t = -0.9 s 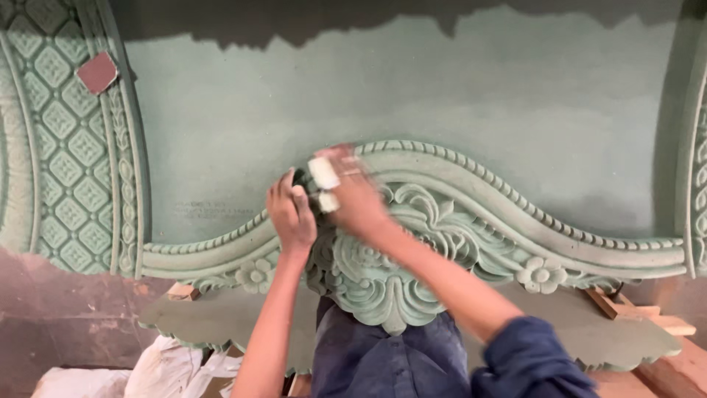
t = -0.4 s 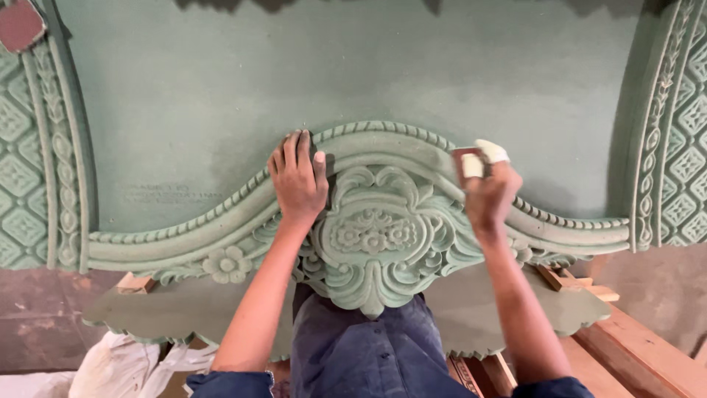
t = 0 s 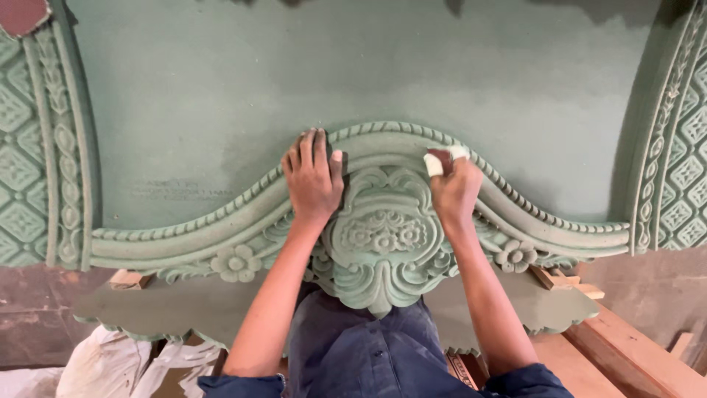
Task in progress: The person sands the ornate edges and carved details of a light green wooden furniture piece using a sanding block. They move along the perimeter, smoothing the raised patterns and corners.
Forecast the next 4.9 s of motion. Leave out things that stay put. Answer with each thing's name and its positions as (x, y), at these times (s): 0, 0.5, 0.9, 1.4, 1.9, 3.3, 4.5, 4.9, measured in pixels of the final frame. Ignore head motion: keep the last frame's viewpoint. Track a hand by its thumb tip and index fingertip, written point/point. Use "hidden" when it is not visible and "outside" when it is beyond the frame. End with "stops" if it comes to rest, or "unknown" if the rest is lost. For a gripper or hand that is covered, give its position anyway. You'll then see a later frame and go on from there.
small folded reddish-brown sandpaper: (441, 159) (416, 136) (439, 129) (435, 103) (440, 85) (437, 110) (395, 114) (394, 122)
left hand: (333, 152)/(315, 129) (334, 153)/(314, 129) (338, 147)/(315, 122) (350, 132)/(324, 107) (348, 121)/(321, 95) (353, 125)/(326, 99) (347, 130)/(324, 107) (346, 139)/(327, 114)
right hand: (434, 160)/(443, 157) (410, 130)/(416, 130) (430, 124)/(437, 128) (426, 92)/(431, 92) (433, 90)/(440, 88) (431, 113)/(435, 104) (388, 110)/(393, 106) (388, 120)/(394, 116)

